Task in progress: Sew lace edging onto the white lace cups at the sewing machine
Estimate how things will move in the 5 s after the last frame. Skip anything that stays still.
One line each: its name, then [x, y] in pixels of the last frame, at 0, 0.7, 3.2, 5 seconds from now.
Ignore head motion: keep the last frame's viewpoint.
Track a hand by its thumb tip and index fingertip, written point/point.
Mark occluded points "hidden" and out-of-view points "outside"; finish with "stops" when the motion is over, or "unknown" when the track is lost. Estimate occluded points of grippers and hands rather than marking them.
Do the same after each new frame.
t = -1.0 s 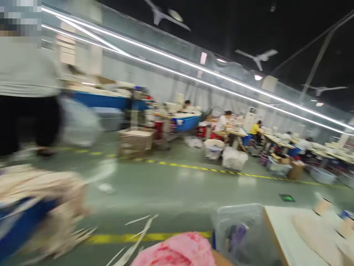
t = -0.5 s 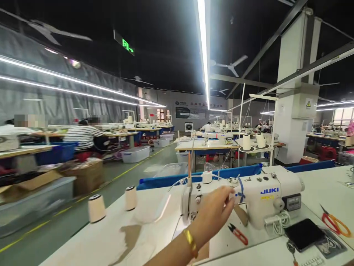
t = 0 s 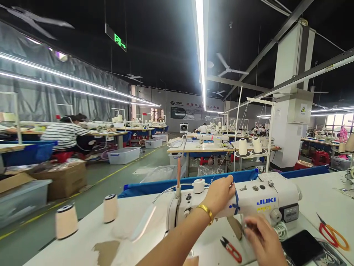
left hand: [232, 184]/[231, 187] [233, 175]/[231, 184] [237, 191]/[236, 195] [226, 245]/[224, 225]

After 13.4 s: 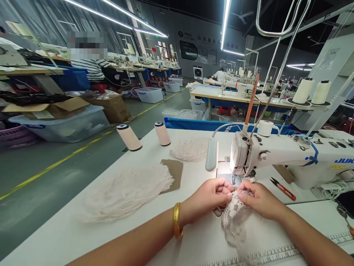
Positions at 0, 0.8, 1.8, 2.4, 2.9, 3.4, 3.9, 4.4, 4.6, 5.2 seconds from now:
white lace cup piece: [236, 218] [237, 223] [237, 222] [240, 239] [244, 222] [244, 217] [243, 208] [242, 206] [240, 200] [242, 188]
left hand: [235, 201]/[232, 194] [229, 201]/[226, 205] [231, 199]/[232, 204] [242, 217]/[235, 222] [228, 195]/[229, 205] [230, 201]/[233, 199] [231, 200]/[234, 198] [231, 199]/[234, 198] [228, 193]/[233, 198] [232, 190]/[234, 191]
right hand: [238, 196]/[238, 199] [240, 201]/[239, 206] [239, 202]/[238, 203] [242, 213]/[247, 218] [240, 190]/[240, 193] [242, 193]/[234, 196] [243, 189]/[234, 191] [243, 190]/[235, 190] [235, 212]/[234, 199] [243, 184]/[239, 190]

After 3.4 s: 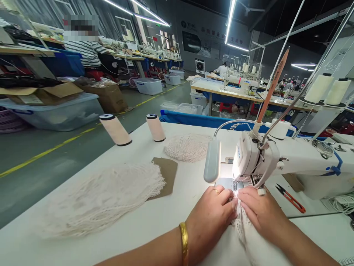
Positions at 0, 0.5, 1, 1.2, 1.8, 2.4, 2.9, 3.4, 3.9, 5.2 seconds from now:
white lace cup piece: [245, 228] [244, 218] [243, 215] [242, 208] [244, 195] [241, 198] [241, 193] [242, 193] [242, 194] [230, 211]
left hand: [231, 210]/[234, 208] [232, 209]/[235, 206] [232, 207]/[235, 206] [229, 201]/[234, 207] [234, 197]/[236, 199] [230, 209]/[234, 219] [232, 205]/[236, 211] [230, 205]/[237, 208] [230, 194]/[229, 204] [230, 204]/[230, 212]
right hand: [245, 202]/[236, 205] [247, 197]/[236, 198] [247, 198]/[237, 197] [237, 224]/[236, 208] [246, 192]/[242, 198] [242, 216]/[239, 219] [243, 212]/[236, 210] [243, 210]/[239, 214] [243, 203]/[236, 194] [245, 206]/[235, 206]

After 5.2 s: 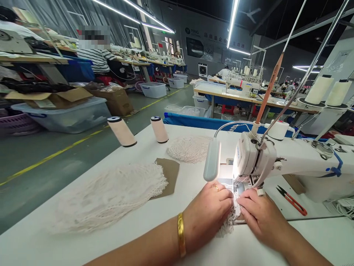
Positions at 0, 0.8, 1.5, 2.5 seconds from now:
white lace cup piece: [231, 211] [232, 204] [230, 191] [224, 189]
left hand: [230, 204]/[231, 213] [231, 206]/[234, 208] [228, 209]/[235, 213] [214, 184]/[218, 184]
right hand: [245, 207]/[235, 207] [245, 205]/[236, 204] [246, 205]/[236, 204] [246, 203]/[237, 198]

